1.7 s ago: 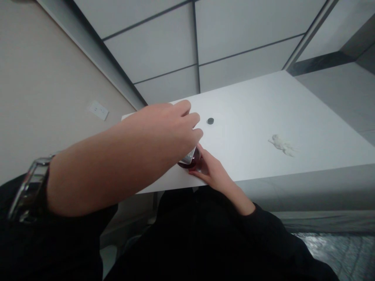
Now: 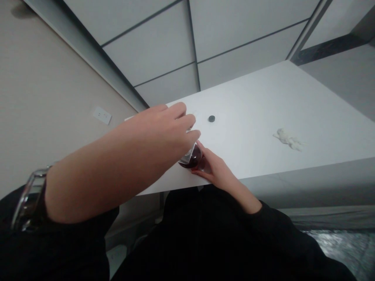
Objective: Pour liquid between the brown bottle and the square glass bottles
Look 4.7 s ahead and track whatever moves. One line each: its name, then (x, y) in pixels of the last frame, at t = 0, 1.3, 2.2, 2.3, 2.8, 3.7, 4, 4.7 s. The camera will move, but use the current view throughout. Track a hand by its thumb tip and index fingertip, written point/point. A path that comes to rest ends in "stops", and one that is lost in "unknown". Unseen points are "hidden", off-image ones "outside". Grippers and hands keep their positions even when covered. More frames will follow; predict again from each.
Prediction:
square clear glass bottle: (187, 154) (170, 148) (167, 146) (167, 146) (171, 147) (186, 154) (185, 153) (163, 148)
left hand: (181, 154)/(192, 148) (160, 154)/(181, 135) (161, 154)/(182, 133) (161, 153)/(182, 133) (159, 152)/(183, 135) (184, 153)/(191, 150) (179, 152)/(188, 148) (162, 157)/(172, 132)

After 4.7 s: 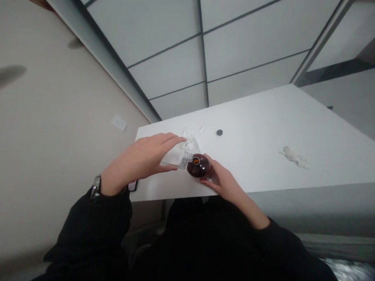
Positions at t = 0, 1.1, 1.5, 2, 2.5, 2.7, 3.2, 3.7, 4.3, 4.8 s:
square clear glass bottle: (193, 147) (193, 147) (193, 147) (208, 148) (231, 158) (233, 160) (238, 157) (229, 160) (223, 156) (220, 156)
left hand: (175, 163)/(185, 142) (179, 172)/(170, 147) (171, 173)/(164, 144) (168, 164)/(160, 146) (191, 199)/(195, 194) (190, 192)/(194, 188) (197, 182)/(188, 167) stops
right hand: (200, 180)/(201, 154) (222, 136)/(232, 152) (191, 153)/(184, 130) (207, 156)/(203, 140) (226, 168)/(229, 150) (227, 170)/(233, 150) (231, 170)/(236, 141) (222, 171)/(215, 140) (216, 169)/(199, 136) (214, 169)/(194, 138)

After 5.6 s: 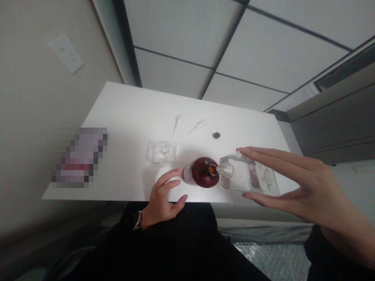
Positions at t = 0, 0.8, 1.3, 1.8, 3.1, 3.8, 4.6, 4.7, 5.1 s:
left hand: (182, 192)/(180, 185) (151, 172)/(139, 193) (154, 174)/(141, 192) (157, 175)/(146, 194) (157, 175)/(147, 194) stops
right hand: (242, 186)/(237, 150) (244, 185)/(236, 153) (244, 184)/(235, 152) (244, 185)/(234, 150) (241, 181)/(233, 152) (242, 183)/(232, 152) (242, 179)/(231, 151) stops

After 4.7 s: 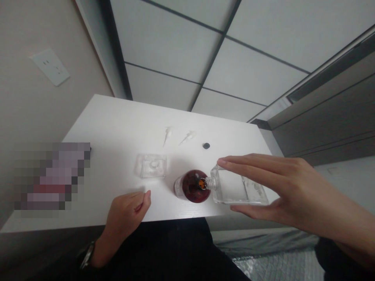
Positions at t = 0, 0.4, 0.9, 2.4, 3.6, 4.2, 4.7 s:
right hand: (231, 193)/(219, 165) (232, 193)/(219, 165) (232, 192)/(217, 166) (230, 193)/(211, 166) (221, 189)/(208, 168) (219, 193)/(206, 170) (222, 192)/(203, 173)

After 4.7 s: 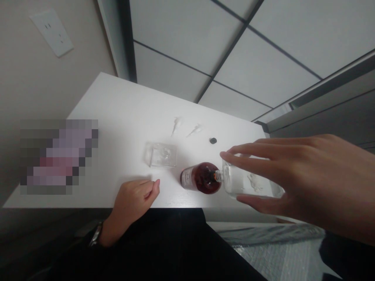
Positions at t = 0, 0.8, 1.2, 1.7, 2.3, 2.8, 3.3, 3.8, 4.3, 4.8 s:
square clear glass bottle: (251, 180) (242, 179) (238, 179) (234, 179) (251, 180) (251, 179) (242, 180) (232, 182) (228, 182) (226, 182)
right hand: (239, 183)/(221, 165) (232, 181)/(223, 167) (231, 181)/(224, 163) (231, 182)/(225, 165) (246, 180)/(222, 159) (247, 178)/(228, 162) (239, 178)/(221, 167) (236, 182)/(222, 169) (234, 179)/(221, 169) (235, 173)/(222, 167)

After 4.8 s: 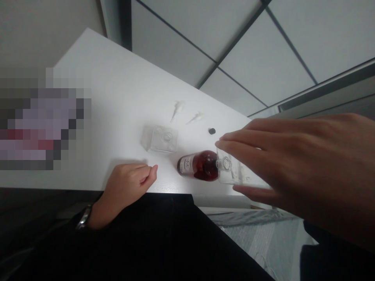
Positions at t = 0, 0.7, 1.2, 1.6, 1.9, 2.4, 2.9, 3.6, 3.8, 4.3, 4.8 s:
brown bottle: (199, 165) (199, 165) (199, 165) (199, 165) (199, 165) (199, 165) (199, 165) (199, 165) (199, 165) (197, 162) (219, 160)
square clear glass bottle: (161, 139) (161, 139) (161, 139) (161, 139) (161, 139) (161, 139) (161, 139) (164, 126) stops
square clear glass bottle: (239, 169) (239, 170) (258, 169) (257, 170) (250, 170) (225, 155) (197, 135) stops
left hand: (153, 167)/(137, 186) (153, 168)/(137, 187) (153, 167)/(138, 187) (153, 167)/(135, 184) (152, 164)/(133, 180) (153, 161)/(134, 178) (146, 157)/(136, 167) (165, 135)/(162, 114) (153, 150)/(147, 137) (154, 152)/(151, 143) (155, 153)/(152, 144)
right hand: (245, 162)/(230, 155) (239, 169)/(229, 159) (252, 168)/(230, 150) (246, 180)/(244, 147) (241, 182)/(262, 152) (224, 163)/(233, 144) (202, 146)/(208, 124) (235, 163)/(233, 152) (208, 180)/(220, 159) (185, 172)/(204, 155) (211, 166)/(223, 154)

